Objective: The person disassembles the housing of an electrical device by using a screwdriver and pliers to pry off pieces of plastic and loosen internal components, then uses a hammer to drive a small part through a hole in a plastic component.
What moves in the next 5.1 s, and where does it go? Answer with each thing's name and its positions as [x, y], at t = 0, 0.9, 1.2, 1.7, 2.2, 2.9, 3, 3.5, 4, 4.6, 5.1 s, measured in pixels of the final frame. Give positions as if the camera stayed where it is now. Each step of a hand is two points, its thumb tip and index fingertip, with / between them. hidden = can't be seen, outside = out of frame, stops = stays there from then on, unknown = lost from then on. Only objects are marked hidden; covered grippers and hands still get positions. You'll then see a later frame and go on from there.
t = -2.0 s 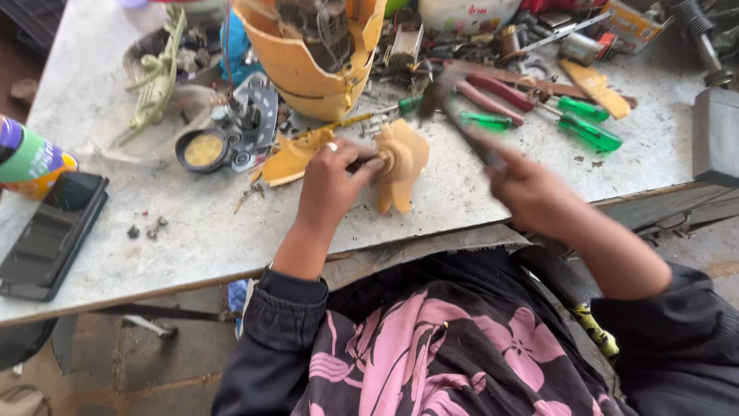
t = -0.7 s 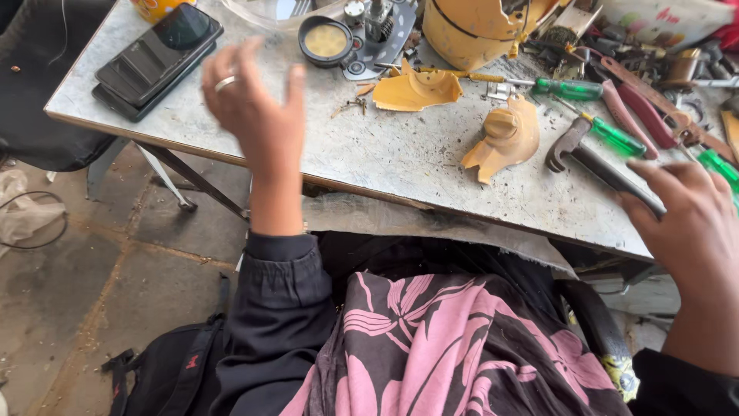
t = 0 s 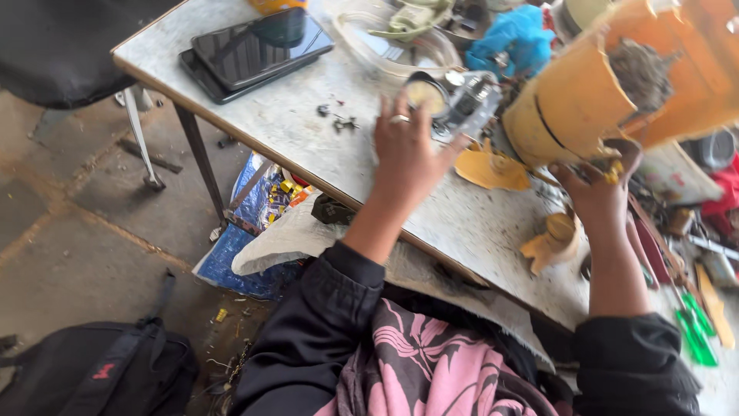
claw hammer: [589, 268] [589, 268] [589, 268] [589, 268] [602, 257] [706, 244] [706, 242] [579, 266] [595, 257] [595, 256] [570, 226]
metal coupler in yellow plastic: [558, 238] [558, 238] [558, 238] [558, 238] [560, 224] [540, 231] [538, 230] [535, 226] [528, 217] [529, 194] [581, 192]
left hand: [466, 136]/[432, 94] [490, 150]/[471, 97] [481, 150]/[472, 107] [548, 217]/[557, 187] [553, 223]/[562, 209] [557, 226]/[563, 213] [555, 227]/[562, 210] [562, 253]/[575, 216] [541, 249]/[574, 194] [537, 239]/[554, 203] [554, 253]/[556, 225]
right hand: [555, 164]/[612, 141] [589, 193]/[647, 160] [608, 242]/[637, 218] [636, 310]/[660, 282] [631, 309]/[666, 273] [738, 299]/outside [736, 301]/outside [616, 310]/[640, 269] [634, 303]/[661, 263] [634, 300]/[661, 258] [611, 269]/[621, 233]

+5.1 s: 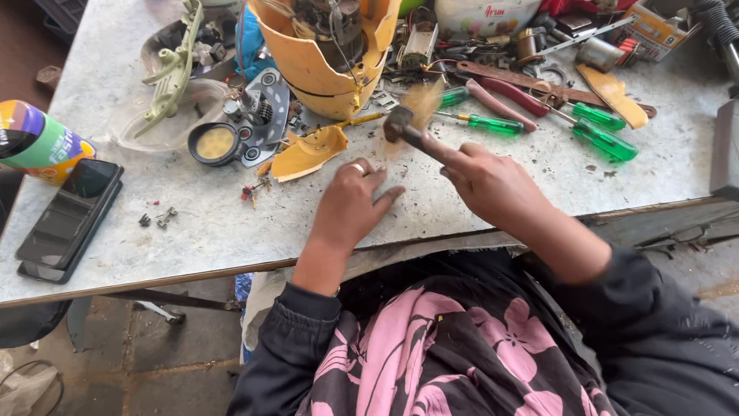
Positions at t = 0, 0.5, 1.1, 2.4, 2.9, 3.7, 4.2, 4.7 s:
claw hammer: [430, 146] [491, 117] [545, 165] [539, 185] [575, 145] [638, 134] [529, 173] [518, 180]
metal coupler in yellow plastic: [418, 111] [531, 62] [531, 62] [412, 195] [426, 186] [391, 92] stops
flat yellow plastic piece with ring mark: hidden hidden hidden hidden hidden [402, 195] [347, 187] [286, 155]
left hand: [400, 193]/[387, 169] [402, 190]/[387, 168] [485, 133]/[494, 99] [389, 220]/[403, 202] [392, 213]/[403, 194] [390, 210]/[395, 191] [344, 210]/[358, 197] [307, 176]/[295, 152]
right hand: [447, 174]/[428, 142] [501, 157]/[492, 102] [581, 182]/[579, 148] [556, 210]/[563, 169] [544, 186]/[552, 145] [586, 190]/[608, 148] [535, 199]/[527, 168] [541, 202]/[531, 173]

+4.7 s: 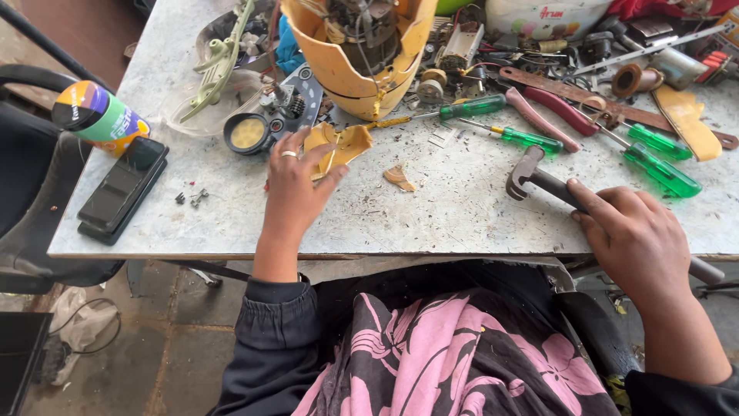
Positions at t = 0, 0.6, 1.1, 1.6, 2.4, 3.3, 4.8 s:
metal coupler in yellow plastic: [431, 87] [431, 87] [431, 87] [431, 87] [431, 87] hidden [434, 196]
large curved yellow plastic shard: [344, 147] [353, 153] [226, 43] [266, 44] stops
flat yellow plastic piece with ring mark: [320, 143] [327, 150] [191, 33] [270, 27] stops
small tan plastic fragment: [398, 178] [398, 178] [398, 178] [398, 178] [238, 62] hidden hidden
left hand: [338, 166]/[328, 142] [336, 167]/[310, 125] [209, 39]/[172, 19] [373, 164]/[391, 148] [259, 106]/[243, 74] [447, 104]/[437, 89] [441, 209]/[424, 181]

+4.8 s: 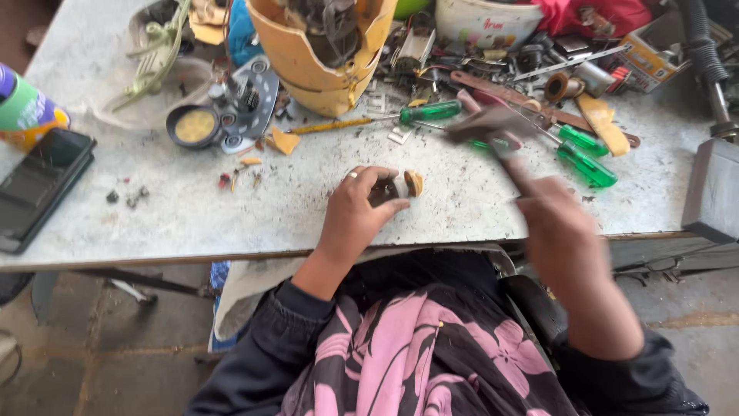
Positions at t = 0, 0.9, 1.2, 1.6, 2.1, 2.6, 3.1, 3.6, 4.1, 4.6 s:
claw hammer: [510, 164] [489, 187] [478, 198] [484, 197] [499, 199] [512, 188] [584, 174] [512, 177] [523, 173] [524, 185]
metal coupler in yellow plastic: [401, 185] [398, 187] [399, 198] [412, 204] [414, 201] [415, 201] [414, 189] [399, 187] stops
left hand: [408, 198]/[390, 170] [406, 188]/[396, 164] [408, 200]/[396, 166] [413, 222]/[411, 187] [422, 220]/[407, 190] [424, 216]/[403, 187] [423, 213]/[403, 184] [412, 202]/[396, 173] [403, 199]/[389, 174] [411, 204]/[392, 180]
right hand: [528, 195]/[523, 181] [508, 227]/[501, 187] [500, 238]/[488, 197] [498, 234]/[490, 193] [521, 241]/[508, 232] [550, 234]/[529, 208] [580, 219]/[578, 176] [522, 196]/[514, 166] [534, 186]/[538, 159] [552, 157]/[557, 134]

